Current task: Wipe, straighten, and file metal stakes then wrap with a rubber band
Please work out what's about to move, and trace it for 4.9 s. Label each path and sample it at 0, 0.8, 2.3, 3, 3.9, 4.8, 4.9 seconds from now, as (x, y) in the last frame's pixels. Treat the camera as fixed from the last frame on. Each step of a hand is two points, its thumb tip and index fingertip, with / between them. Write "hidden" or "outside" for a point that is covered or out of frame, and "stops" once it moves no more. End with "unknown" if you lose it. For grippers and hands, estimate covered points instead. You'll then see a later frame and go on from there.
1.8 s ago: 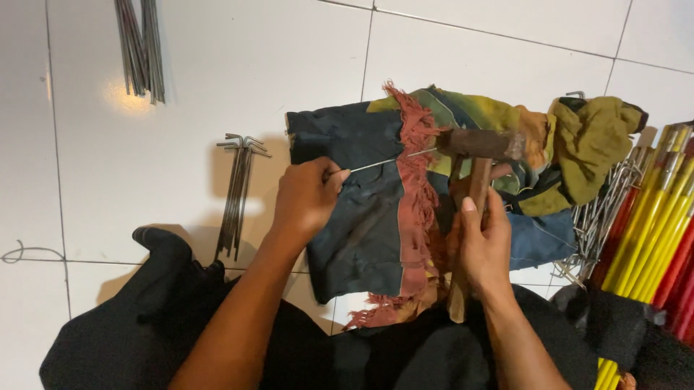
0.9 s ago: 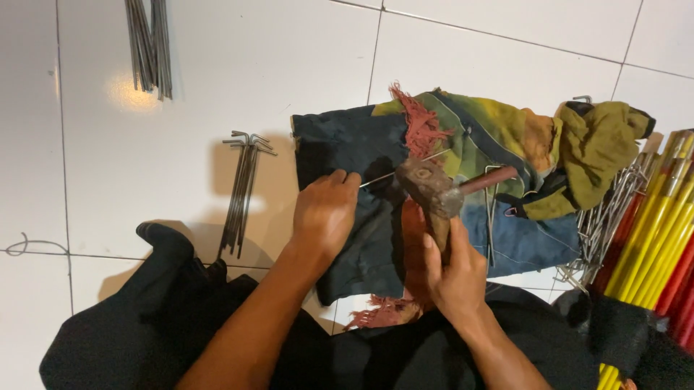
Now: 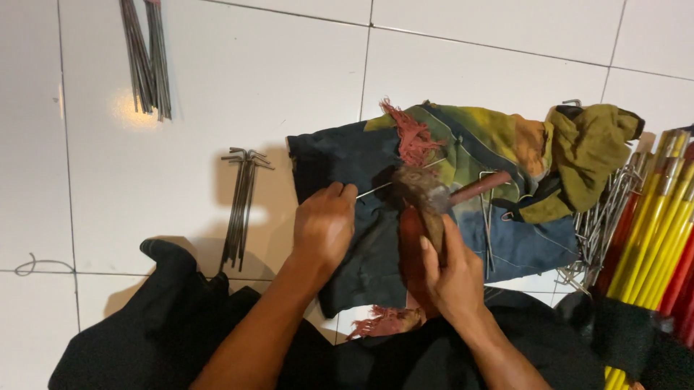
wooden-handled hammer: (429, 214) (539, 214) (441, 203) (420, 200) (420, 203) (479, 178) (482, 190)
hooked metal stake: (395, 182) (387, 170) (384, 169) (383, 171) (384, 173) (393, 173) (391, 165)
left hand: (348, 201)/(347, 208) (337, 177)/(336, 190) (339, 179)/(327, 185) (337, 187)/(328, 190) (348, 203)/(333, 191) (354, 193)/(348, 191) (353, 175)/(348, 174)
right hand: (421, 241)/(438, 215) (543, 196)/(520, 196) (431, 231)/(447, 203) (417, 233)/(429, 211) (418, 233)/(432, 211) (476, 204)/(494, 191) (555, 187)/(573, 178)

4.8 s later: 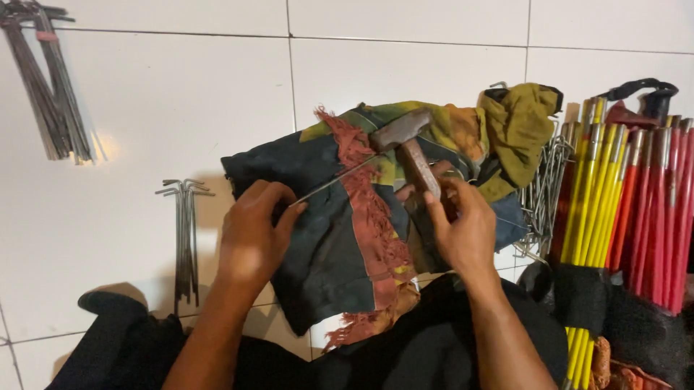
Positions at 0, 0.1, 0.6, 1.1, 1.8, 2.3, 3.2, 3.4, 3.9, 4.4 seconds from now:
hooked metal stake: (336, 180) (329, 174) (301, 185) (185, 238) hidden hidden hidden hidden hidden hidden
hooked metal stake: hidden hidden hidden hidden (454, 216) (449, 218) (468, 218) (384, 219) (377, 234) (365, 240)
olive-yellow rag: (518, 132) (518, 132) (518, 132) (518, 132) (518, 132) (518, 132) (518, 132) (518, 132) (518, 132) (523, 182)
left hand: (300, 207)/(294, 205) (293, 190)/(288, 190) (253, 176)/(256, 176) (177, 181)/(169, 196) (244, 179)/(229, 176) (263, 190)/(250, 187) (349, 226)/(347, 224) (350, 222)/(351, 210) (333, 215)/(333, 214) (336, 222)/(335, 219)
right hand: (425, 197)/(439, 181) (493, 169)/(507, 158) (531, 152)/(544, 157) (531, 156)/(540, 166) (437, 195)/(441, 188) (432, 193)/(434, 192) (503, 183)/(501, 188) (375, 224)/(378, 228) (520, 154)/(564, 139) (553, 218)/(567, 180)

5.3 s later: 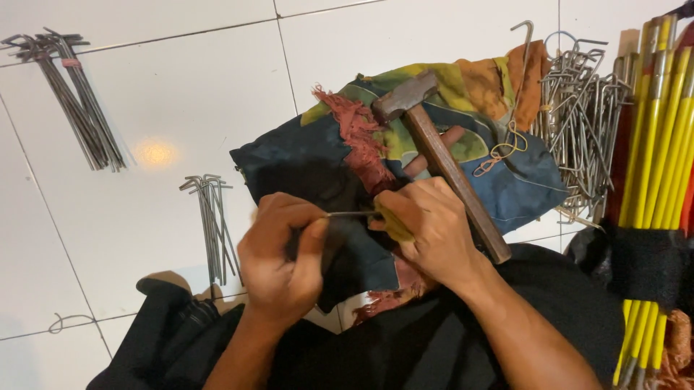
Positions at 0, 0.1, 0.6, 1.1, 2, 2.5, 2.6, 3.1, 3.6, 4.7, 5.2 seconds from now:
wooden-handled hammer: (439, 154) (439, 154) (439, 154) (439, 154) (439, 154) (439, 154) (439, 154) (439, 154) (488, 114) (486, 128) (486, 128)
hooked metal stake: (363, 214) (321, 200) (367, 226) (307, 191) (407, 220) (438, 221) (435, 222) (345, 180) (287, 173) (320, 259) (329, 275)
olive-yellow rag: (399, 220) (404, 210) (407, 190) (399, 228) (431, 160) (446, 221) (448, 218) (593, 93) stops
reddish-brown sharpening stone: (434, 151) (434, 151) (434, 151) (434, 151) (434, 151) (434, 151) (434, 151) (434, 151) (434, 151) (400, 207) (356, 260)
left hand: (317, 213)/(327, 220) (233, 208)/(256, 218) (358, 219)/(368, 233) (239, 177)/(258, 178) (382, 237)/(386, 251) (403, 247)/(404, 263) (397, 250)/(412, 258) (339, 203)/(343, 194) (303, 178)/(303, 175) (296, 296)/(304, 284) (312, 315)/(311, 330)
right hand: (388, 208)/(375, 202) (404, 195)/(399, 190) (436, 241)/(411, 177) (374, 229)/(374, 212) (432, 239)/(421, 176) (491, 170)/(452, 186) (495, 183)/(467, 179) (475, 144)/(480, 138) (499, 130)/(505, 107) (408, 205)/(404, 199) (365, 254)/(359, 235)

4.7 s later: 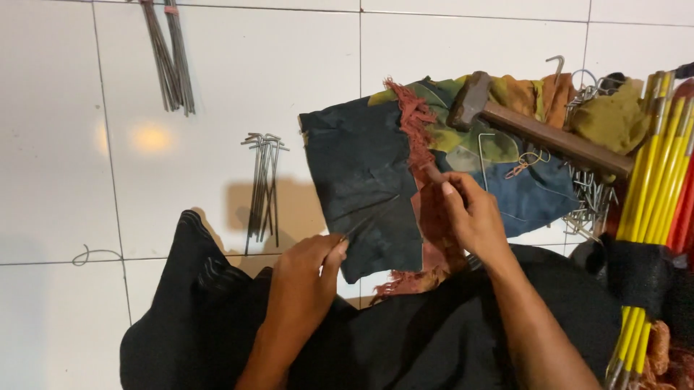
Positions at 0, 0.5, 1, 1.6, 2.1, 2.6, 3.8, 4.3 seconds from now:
hooked metal stake: (367, 219) (376, 231) (378, 221) (381, 218) (378, 220) (374, 220) (390, 218) (395, 227)
reddish-brown sharpening stone: (442, 184) (400, 222) (379, 238) (375, 240) (402, 206) (386, 224) (387, 236) (418, 204)
left hand: (341, 248)/(346, 242) (356, 265)/(351, 280) (350, 265)/(349, 275) (353, 259)/(358, 268) (358, 249)/(366, 262) (349, 245)/(364, 263) (362, 258)/(364, 243) (370, 256)/(373, 244)
right hand: (447, 186)/(440, 184) (405, 223)/(397, 208) (382, 243)/(375, 225) (380, 249)/(372, 231) (402, 205)/(397, 192) (387, 232)/(384, 213) (390, 245)/(380, 228) (419, 207)/(409, 191)

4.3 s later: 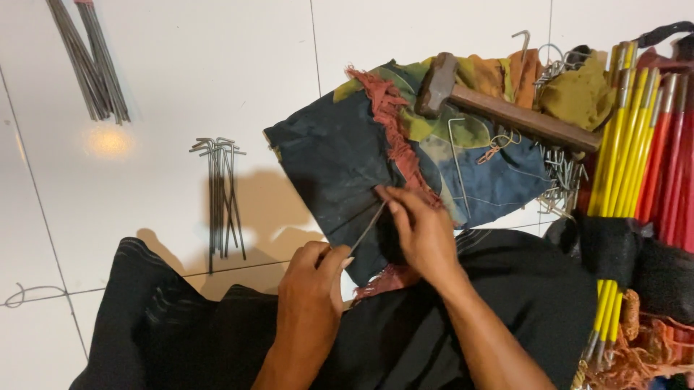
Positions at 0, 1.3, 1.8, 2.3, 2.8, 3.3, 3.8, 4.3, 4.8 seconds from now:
hooked metal stake: (369, 227) (371, 218) (365, 217) (362, 208) (367, 219) (365, 216) (353, 206) (355, 207) (352, 202)
reddish-brown sharpening stone: (391, 202) (389, 207) (382, 209) (394, 196) (395, 199) (377, 214) (381, 184) (360, 214) (386, 177)
left hand: (345, 261)/(348, 248) (348, 257)/(346, 258) (333, 244)/(345, 269) (338, 245)/(330, 225) (331, 242)/(336, 239) (325, 236)/(327, 237) (316, 232)/(318, 238) (322, 230)/(325, 243) (316, 227)/(321, 230)
right hand: (392, 203)/(381, 187) (385, 223)/(380, 191) (384, 225)/(380, 195) (395, 213)/(395, 183) (398, 215)/(394, 186) (383, 229)/(371, 200) (388, 199)/(382, 169) (367, 233)/(355, 201) (390, 193)/(385, 163)

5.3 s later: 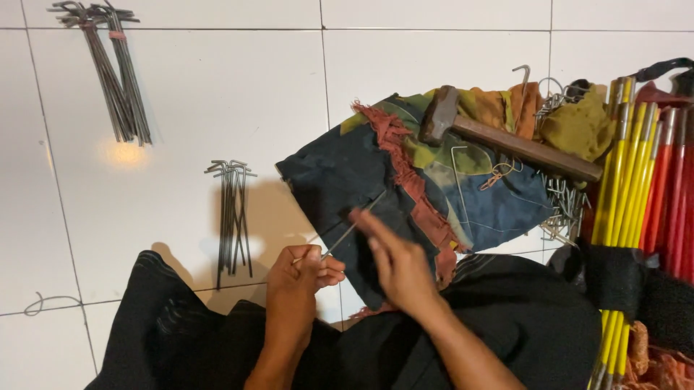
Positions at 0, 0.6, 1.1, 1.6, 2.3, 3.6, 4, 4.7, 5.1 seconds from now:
hooked metal stake: (354, 226) (358, 225) (364, 220) (365, 222) (359, 223) (371, 221) (370, 223) (368, 225) (354, 226)
reddish-brown sharpening stone: (367, 225) (361, 229) (359, 236) (395, 198) (370, 220) (365, 233) (368, 235) (398, 207) (515, 191)
left hand: (315, 250)/(322, 252) (323, 253)/(321, 242) (336, 260)/(343, 257) (345, 264)/(349, 258) (334, 252)/(333, 257) (334, 259)/(346, 248) (339, 256)/(337, 249) (336, 261)/(339, 254) (323, 243)/(317, 245)
right hand: (371, 243)/(362, 210) (369, 244)/(356, 216) (366, 251)/(349, 224) (402, 209)/(394, 185) (369, 241)/(365, 206) (373, 250)/(355, 224) (384, 237)/(367, 211) (409, 219)/(397, 195) (508, 208)/(516, 213)

